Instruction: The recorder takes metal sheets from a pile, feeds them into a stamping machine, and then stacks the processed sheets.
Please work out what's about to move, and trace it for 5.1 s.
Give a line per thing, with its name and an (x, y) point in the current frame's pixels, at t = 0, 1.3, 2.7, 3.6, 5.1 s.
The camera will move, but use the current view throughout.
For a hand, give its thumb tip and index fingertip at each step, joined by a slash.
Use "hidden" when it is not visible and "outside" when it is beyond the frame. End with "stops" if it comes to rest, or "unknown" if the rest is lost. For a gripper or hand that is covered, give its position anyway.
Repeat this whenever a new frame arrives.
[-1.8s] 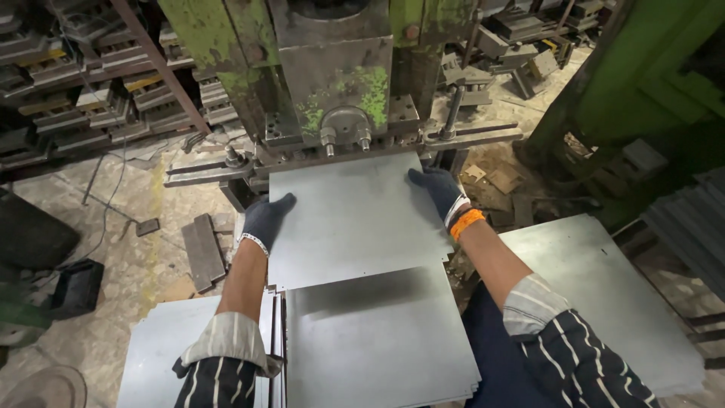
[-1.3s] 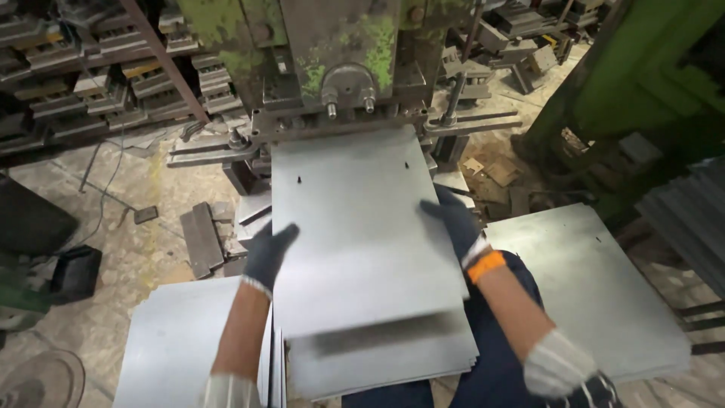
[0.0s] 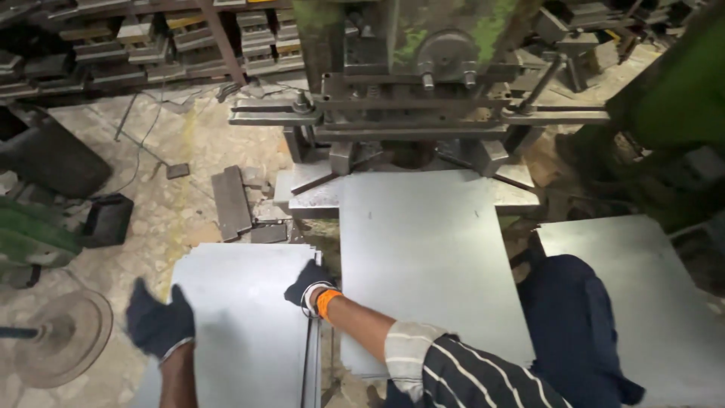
grey metal sheet: (240, 323) (380, 296) (420, 168) (407, 172) (398, 254)
left hand: (176, 290)/(137, 282) (294, 301)/(295, 299) (355, 157)/(340, 154) (353, 153)/(336, 157) (315, 218)/(301, 211)
right hand: (292, 291)/(311, 278) (444, 266)/(450, 258) (470, 148)/(474, 140) (464, 146)/(466, 141) (466, 214)/(478, 203)

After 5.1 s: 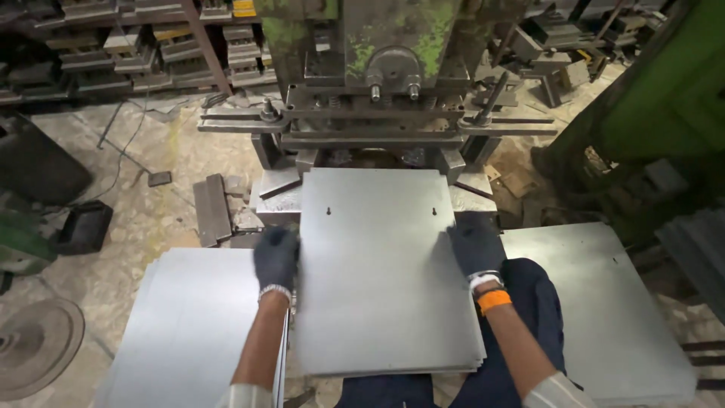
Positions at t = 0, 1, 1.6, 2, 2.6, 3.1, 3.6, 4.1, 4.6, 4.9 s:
grey metal sheet: (383, 266) (409, 287) stops
grey metal sheet: (193, 329) (217, 330) (231, 331) (233, 325) (319, 264) (398, 200) (393, 181) (393, 177) (387, 185) (387, 179)
left hand: (301, 231)/(288, 224) (241, 317)/(209, 308) (182, 301)/(143, 294) (255, 306)/(225, 298) (254, 291)/(239, 286) (340, 205)/(327, 197) (343, 158)/(326, 166) (342, 158)/(328, 165) (337, 159)/(323, 165) (335, 157)/(322, 160)
right hand: (447, 226)/(459, 216) (284, 321)/(289, 327) (284, 318)/(295, 324) (306, 331)/(302, 318) (390, 240)/(400, 227) (458, 194)/(470, 179) (449, 152)/(456, 140) (446, 148)/(454, 140) (442, 153)/(449, 146) (443, 149)/(451, 138)

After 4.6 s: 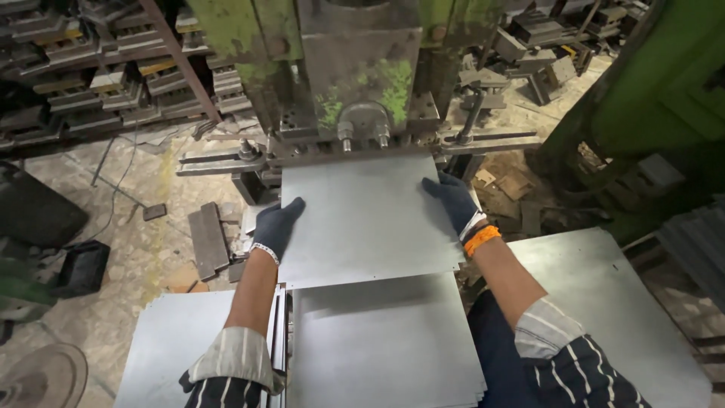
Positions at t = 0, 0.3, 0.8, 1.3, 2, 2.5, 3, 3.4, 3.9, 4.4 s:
grey metal sheet: (365, 220) (365, 213) (372, 301) (393, 288) stops
grey metal sheet: (181, 346) (181, 346) (181, 346) (181, 346) (204, 376) (213, 378) (260, 337) (377, 256) (374, 216) (374, 217)
left hand: (305, 201)/(293, 206) (303, 199)/(292, 200) (305, 281)/(297, 272) (175, 284)/(167, 274) (218, 358)/(185, 357) (213, 367)/(192, 355) (188, 353)/(179, 349) (315, 262)/(303, 253) (317, 198)/(300, 198) (318, 198)/(299, 203)
right hand: (419, 184)/(427, 173) (420, 181)/(428, 166) (421, 249)/(440, 232) (290, 290)/(287, 274) (289, 369)/(286, 356) (259, 373)/(262, 374) (327, 279)/(336, 263) (440, 240)/(454, 214) (427, 184)/(437, 168) (428, 185)/(439, 172)

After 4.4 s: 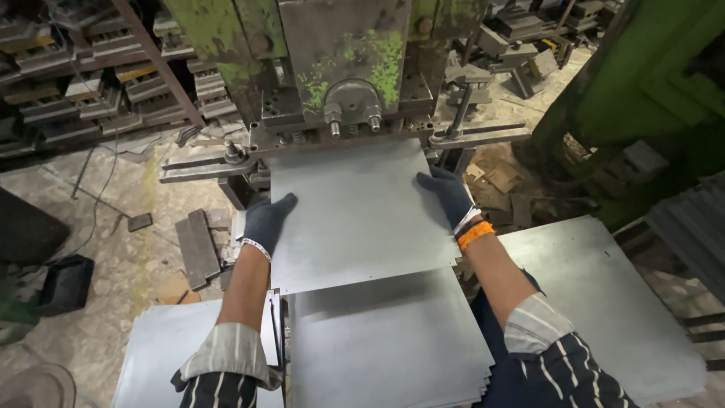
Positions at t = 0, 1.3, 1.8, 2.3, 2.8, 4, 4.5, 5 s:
grey metal sheet: (358, 215) (358, 221) (362, 252) (376, 315) (373, 347) stops
grey metal sheet: (170, 351) (170, 351) (170, 351) (170, 351) (170, 351) (270, 345) (351, 245) (347, 217)
left hand: (300, 198)/(282, 204) (298, 196)/(281, 206) (299, 246)/(282, 245) (293, 319)/(278, 301) (200, 307)/(185, 293) (192, 390)/(184, 368) (287, 258)/(272, 241) (286, 211)/(275, 212)
right hand: (411, 180)/(422, 167) (407, 178)/(415, 168) (424, 226)/(432, 204) (433, 281)/(448, 268) (267, 316)/(265, 305) (340, 298)/(359, 281) (415, 215)/(425, 200) (398, 179)/(409, 171)

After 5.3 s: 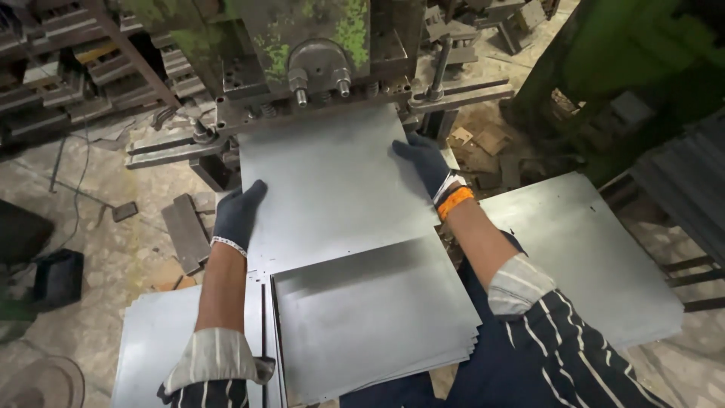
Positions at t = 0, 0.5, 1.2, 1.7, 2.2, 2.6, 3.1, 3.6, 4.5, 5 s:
grey metal sheet: (331, 190) (335, 195) (336, 194) (334, 197) (354, 274) (357, 281) stops
grey metal sheet: (164, 342) (164, 342) (164, 342) (164, 342) (164, 342) (164, 342) (164, 342) (197, 391) (243, 318) (346, 239)
left hand: (266, 187)/(256, 190) (268, 188)/(259, 192) (268, 184)/(257, 193) (271, 182)/(252, 192) (280, 287)/(269, 272) (224, 288)/(221, 286) (105, 331)/(101, 322) (205, 362)/(173, 366) (176, 367)/(181, 352) (283, 263)/(271, 254)
right hand: (386, 146)/(395, 135) (389, 149)/(397, 138) (389, 150)/(395, 141) (385, 149)/(391, 139) (415, 233)/(419, 209) (429, 228)/(430, 224) (210, 324)/(211, 322) (283, 343)/(282, 335) (292, 243)/(293, 241) (410, 222)/(423, 197)

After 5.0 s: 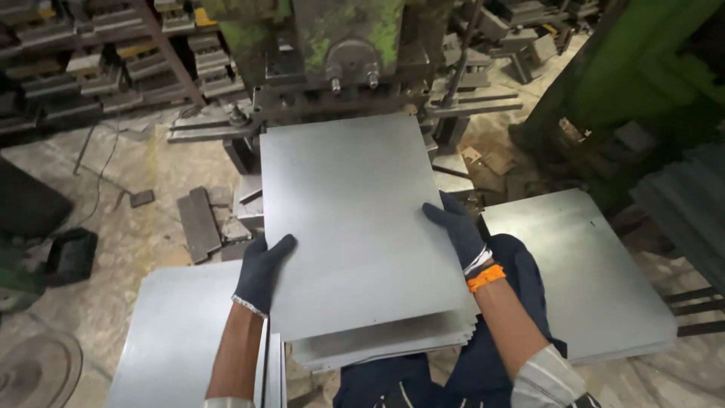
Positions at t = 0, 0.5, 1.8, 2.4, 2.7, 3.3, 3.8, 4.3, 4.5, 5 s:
grey metal sheet: (357, 221) (357, 167) (353, 168) (351, 172) (364, 195) (378, 275) (383, 261) (390, 262) stops
left hand: (297, 240)/(284, 233) (300, 167)/(287, 164) (290, 166)/(277, 170) (291, 164)/(278, 164) (304, 208)/(288, 199) (313, 284)/(287, 256) (322, 287)/(292, 264) (314, 287)/(293, 277) (309, 290)/(302, 284) (293, 288)/(280, 322)
right hand: (419, 209)/(432, 189) (407, 144)/(415, 135) (404, 146)/(410, 136) (402, 146)/(409, 136) (406, 185)/(421, 158) (428, 250)/(444, 231) (424, 259)/(446, 260) (415, 255)/(444, 261) (417, 258)/(447, 267) (431, 265)/(437, 268)

